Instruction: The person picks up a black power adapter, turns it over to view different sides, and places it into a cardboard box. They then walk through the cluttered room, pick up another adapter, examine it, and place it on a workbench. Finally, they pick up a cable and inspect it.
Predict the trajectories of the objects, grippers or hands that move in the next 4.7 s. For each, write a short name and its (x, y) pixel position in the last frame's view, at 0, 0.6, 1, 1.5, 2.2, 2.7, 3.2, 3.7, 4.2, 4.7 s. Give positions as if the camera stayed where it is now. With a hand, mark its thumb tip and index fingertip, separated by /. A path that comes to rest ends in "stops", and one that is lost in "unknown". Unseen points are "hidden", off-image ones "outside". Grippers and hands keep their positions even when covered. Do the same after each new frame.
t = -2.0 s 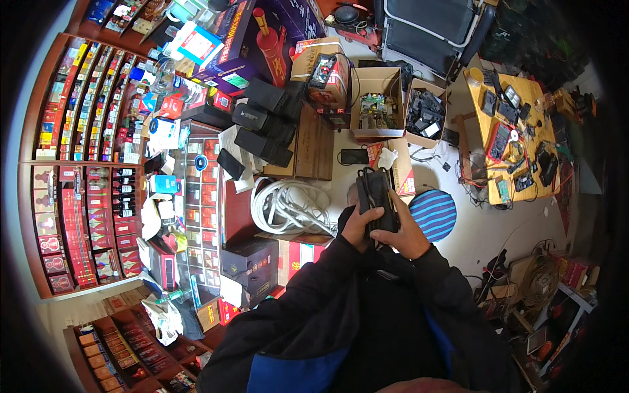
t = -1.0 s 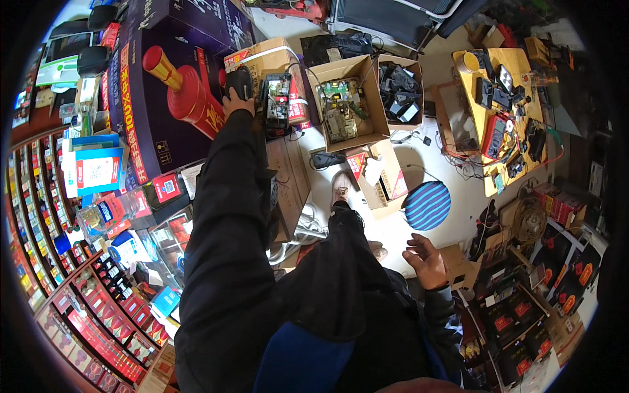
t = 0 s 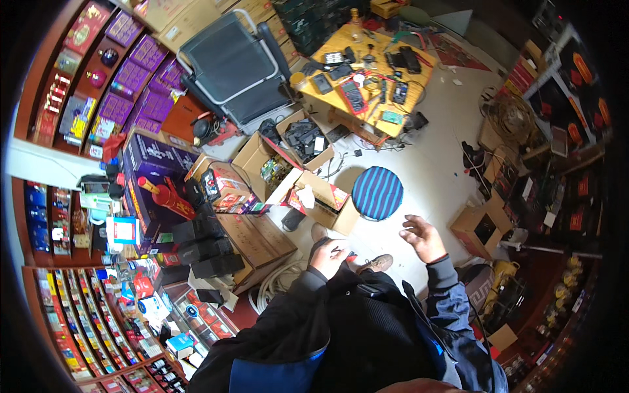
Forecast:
left hand: (348, 250)/(349, 244) (421, 234)/(421, 227) (455, 170)/(454, 164) (481, 146)/(478, 145) (474, 103)/(473, 105) (446, 47)/(445, 49) (445, 24)/(444, 27) (440, 1)/(438, 3) outside outside
right hand: (404, 235)/(406, 220) (496, 209)/(496, 200) (481, 188)/(481, 179) (501, 163)/(500, 160) (502, 126)/(501, 125) (483, 61)/(483, 64) (475, 33)/(474, 35) (465, 11)/(465, 12) outside outside

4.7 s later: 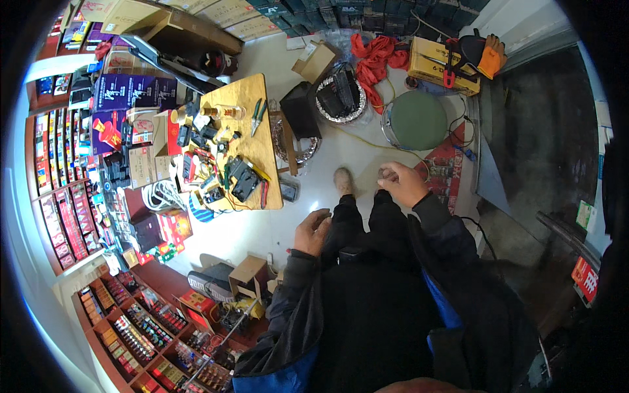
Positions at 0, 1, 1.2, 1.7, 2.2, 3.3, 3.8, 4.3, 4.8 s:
small wooden folding worktable with tools: (228, 147) (228, 147) (228, 147) (228, 147) (228, 147) (242, 142) (239, 140) (239, 144) (248, 133)
left hand: (327, 219)/(327, 212) (305, 241)/(303, 232) (297, 248)/(296, 240) (294, 259)/(294, 250) (302, 246)/(300, 240) (279, 202)/(276, 210) (288, 205)/(285, 206) (280, 198)/(274, 203) (275, 179)/(269, 186)
right hand: (381, 183)/(384, 168) (353, 213)/(354, 196) (345, 221)/(346, 205) (335, 231)/(335, 214) (341, 201)/(340, 186) (273, 132)/(277, 130) (280, 133)/(284, 130) (283, 127)/(288, 124) (286, 102)/(291, 99)

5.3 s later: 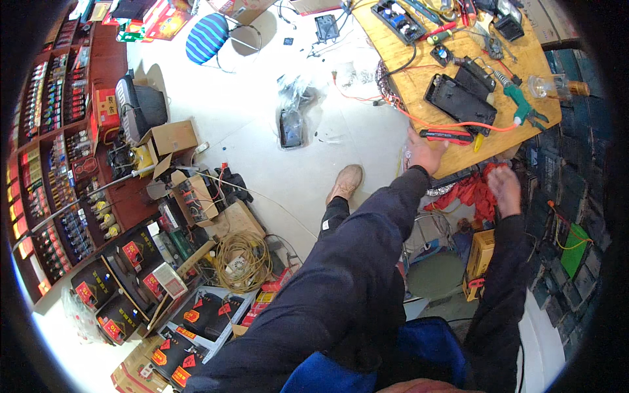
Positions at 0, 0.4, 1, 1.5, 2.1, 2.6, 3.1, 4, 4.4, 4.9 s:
small wooden folding worktable with tools: (462, 74) (460, 46) stops
left hand: (446, 146)/(408, 128) (306, 223)/(287, 210) (214, 193)/(207, 189) (221, 145)/(211, 146) (218, 136)/(213, 136) (155, 90)/(152, 91) (161, 41)/(158, 43) (156, 99)/(152, 103) (149, 80)/(149, 80) (124, 82)/(128, 81)
right hand: (500, 170)/(499, 166) (522, 203)/(520, 196) (532, 187)/(526, 187) (540, 153)/(535, 156) (545, 169)/(539, 176) (498, 152)/(484, 162) (442, 124)/(434, 135) (429, 86)/(426, 95) (401, 70)/(395, 85) (289, 119)/(288, 124)

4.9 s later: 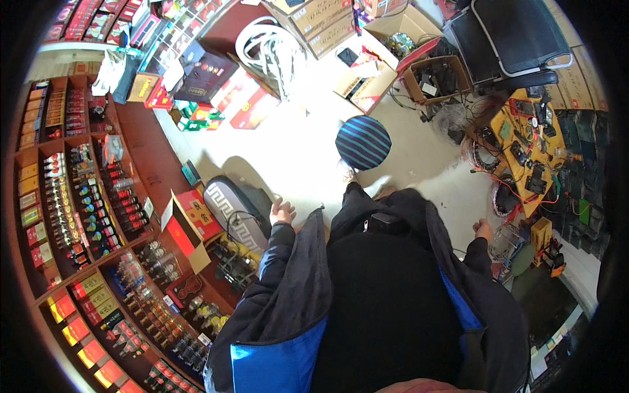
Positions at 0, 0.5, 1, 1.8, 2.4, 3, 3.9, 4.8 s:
black power adapter with loose cord: (347, 57) (347, 57) (347, 57) (347, 57) (347, 57) (357, 62) (426, 36) (452, 71)
left hand: (286, 202)/(279, 198) (300, 208)/(293, 200) (292, 209)/(287, 199) (298, 181)/(292, 174) (337, 117)/(338, 117) (331, 84)/(335, 86) (295, 117)/(300, 118) (289, 95)/(291, 101)
right hand: (482, 218)/(478, 220) (451, 242)/(448, 243) (446, 239)/(443, 240) (459, 220)/(456, 220) (381, 91)/(384, 93) (353, 75)/(358, 69) (425, 48)/(430, 49) (461, 71)/(460, 72)

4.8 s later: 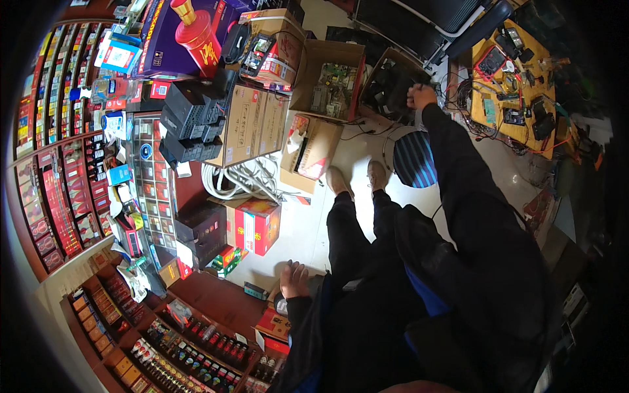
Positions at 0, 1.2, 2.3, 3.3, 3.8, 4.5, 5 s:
left hand: (285, 268)/(289, 261) (287, 250)/(292, 245) (250, 244)/(255, 239) (211, 193)/(214, 190) (235, 232)/(237, 229) (292, 238)/(294, 233) (401, 261)/(401, 257)
right hand: (409, 88)/(409, 88) (413, 112)/(416, 104) (373, 117)/(380, 110) (313, 104)/(321, 90) (275, 91)/(276, 83) (289, 89)/(288, 86) (295, 135)/(292, 131)

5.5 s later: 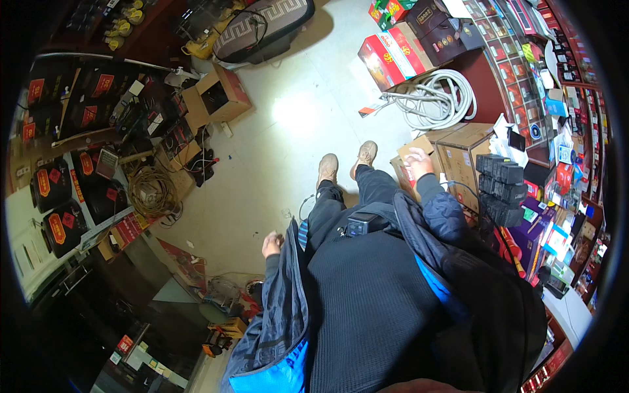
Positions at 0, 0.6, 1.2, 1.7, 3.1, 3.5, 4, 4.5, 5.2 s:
left hand: (273, 234)/(274, 231) (300, 220)/(300, 217) (287, 211)/(288, 209) (301, 226)/(303, 223) (278, 241)/(278, 237) (262, 239)/(262, 235) (226, 200)/(227, 197) (225, 148)/(228, 146) (242, 89)/(244, 84)
right hand: (407, 158)/(409, 150) (425, 134)/(424, 128) (416, 114)/(415, 107) (376, 68)/(375, 62) (240, 79)/(239, 75) (212, 91)/(211, 87) (256, 45)/(255, 39) (273, 19)/(271, 15) (300, 19)/(302, 19)

